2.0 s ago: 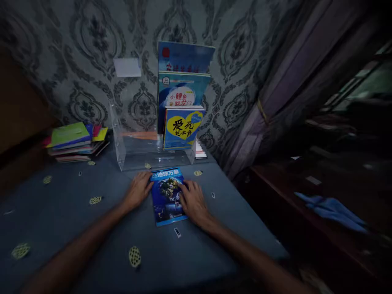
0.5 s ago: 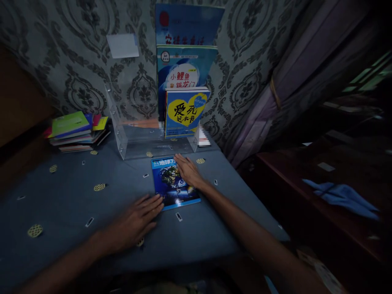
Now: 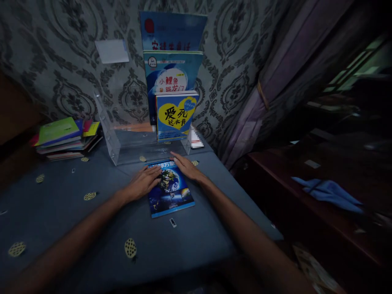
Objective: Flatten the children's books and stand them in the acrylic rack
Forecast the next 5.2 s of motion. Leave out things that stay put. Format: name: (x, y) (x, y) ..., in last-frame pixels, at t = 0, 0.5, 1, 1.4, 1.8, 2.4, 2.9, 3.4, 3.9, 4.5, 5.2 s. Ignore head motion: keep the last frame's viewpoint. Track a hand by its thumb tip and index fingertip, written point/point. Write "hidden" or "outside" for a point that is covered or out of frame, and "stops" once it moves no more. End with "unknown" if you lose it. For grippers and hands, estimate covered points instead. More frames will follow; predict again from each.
blue book with Earth cover: (169, 186) (167, 187) (167, 185) (154, 184) (155, 183) (154, 182) (155, 186) (159, 179) (159, 180) (156, 181) (160, 183)
left hand: (160, 180)/(164, 171) (174, 175)/(178, 168) (189, 215)/(197, 207) (169, 202)/(168, 195) (171, 193)/(168, 192) (172, 193)/(168, 192) (170, 185)/(171, 182) (175, 205)/(176, 187) (172, 200)/(173, 190) (167, 194)/(170, 179) (152, 173)/(149, 162)
right hand: (173, 158)/(169, 152) (177, 153)/(171, 151) (175, 156)/(169, 156) (186, 169)/(180, 172) (188, 169)/(180, 172) (182, 178)/(176, 179) (175, 170)/(170, 167) (169, 165)/(164, 159) (171, 174)/(165, 167) (171, 199)/(168, 179) (160, 172)/(160, 161)

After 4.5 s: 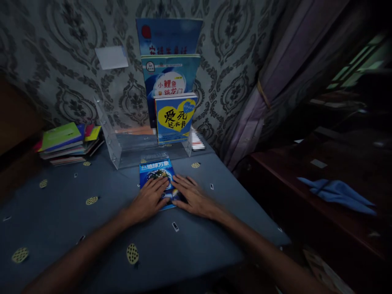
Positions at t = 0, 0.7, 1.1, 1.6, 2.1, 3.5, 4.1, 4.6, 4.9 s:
blue book with Earth cover: (157, 185) (162, 186) (158, 186) (157, 189) (161, 181) (177, 145) (178, 130) (175, 139) (175, 138)
left hand: (169, 197)/(171, 182) (153, 177)/(150, 165) (152, 177)/(147, 167) (145, 167)/(145, 166) (143, 153)/(151, 158) (154, 150)/(159, 138) (162, 136)/(161, 123) (161, 136)/(158, 129) (160, 135)/(161, 134)
right hand: (173, 203)/(169, 182) (161, 175)/(161, 164) (163, 185)/(164, 172) (164, 187)/(165, 173) (170, 171)/(174, 162) (195, 148)/(189, 144) (193, 128)/(189, 126) (192, 132)/(191, 126) (192, 129)/(188, 125)

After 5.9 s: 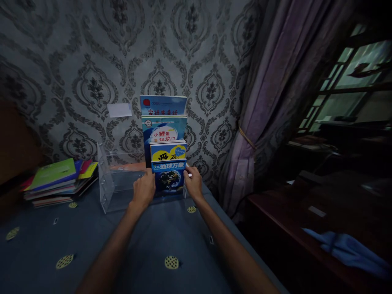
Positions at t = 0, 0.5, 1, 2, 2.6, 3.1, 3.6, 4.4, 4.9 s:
green book with girl on cover: (54, 172) (54, 172) (54, 172) (54, 172) (51, 175) (49, 178) (42, 190) (68, 248) (85, 285)
left hand: (153, 175)/(152, 176) (155, 173)/(150, 170) (158, 178)/(152, 172) (56, 180)/(51, 178) unknown
right hand: (185, 171)/(180, 166) (189, 167)/(184, 162) (191, 168)/(184, 160) (160, 212)/(146, 212) unknown

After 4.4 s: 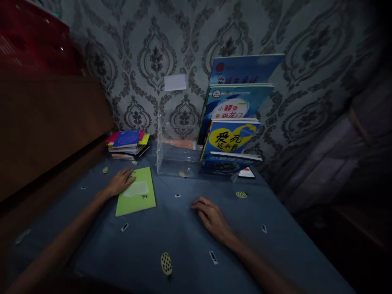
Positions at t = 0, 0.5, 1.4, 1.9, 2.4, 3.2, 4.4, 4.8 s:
green book with girl on cover: (136, 190) (151, 216) (194, 214) (194, 215) (194, 216) (193, 215) (195, 214) (197, 213)
left hand: (134, 178)/(134, 170) (155, 197)/(156, 183) (179, 195)/(186, 180) (179, 194)/(186, 180) (193, 200)/(196, 187) (189, 213)/(193, 192) (223, 239)/(226, 211) outside/(252, 263)
right hand: (199, 209)/(189, 211) (199, 210)/(189, 210) (186, 206)/(180, 195) (198, 198)/(196, 184) (200, 198)/(198, 184) (200, 198)/(197, 185) (210, 186)/(200, 179) (205, 191)/(199, 183)

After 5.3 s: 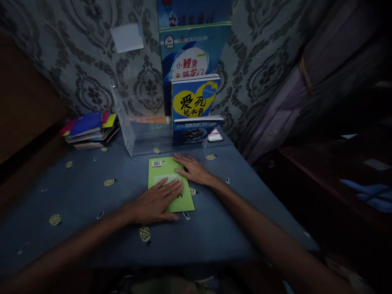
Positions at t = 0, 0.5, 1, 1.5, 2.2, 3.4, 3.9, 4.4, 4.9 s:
green book with girl on cover: (168, 184) (169, 188) (173, 239) (161, 223) (174, 174) (175, 175) (175, 174) stops
left hand: (180, 220)/(186, 187) (161, 180)/(158, 161) (161, 225)/(160, 191) (148, 196)/(160, 190) (157, 181)/(155, 184) (157, 163)/(159, 157) (157, 181)/(161, 171) (155, 206)/(164, 197) (155, 206)/(164, 198)
right hand: (175, 169)/(171, 159) (174, 180)/(172, 165) outside/(184, 231) (191, 231)/(183, 219) (188, 175)/(190, 175) (182, 158)/(175, 152) (182, 159)/(176, 153) (183, 160)/(176, 154) (196, 200)/(183, 188)

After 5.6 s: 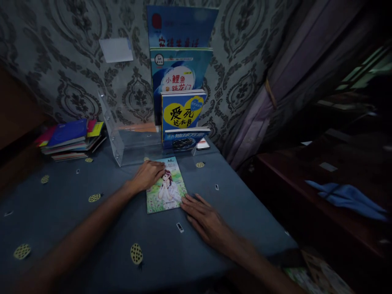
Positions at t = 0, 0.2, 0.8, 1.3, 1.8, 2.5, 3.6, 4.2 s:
green book with girl on cover: (165, 184) (165, 184) (165, 183) (164, 183) (165, 183) (166, 185) (160, 204) (155, 202)
left hand: (165, 171)/(167, 169) (172, 166)/(174, 165) (160, 212)/(170, 206) (154, 219)/(166, 212) (149, 178)/(154, 173) (148, 171)/(149, 163) (164, 178)/(162, 179) (179, 197)/(176, 196)
right hand: (189, 217)/(175, 205) (189, 217)/(175, 204) (186, 217)/(174, 205) (183, 218)/(171, 204) (177, 182)/(170, 176) (177, 171)/(171, 164) (184, 166)/(179, 164) (184, 166)/(179, 166)

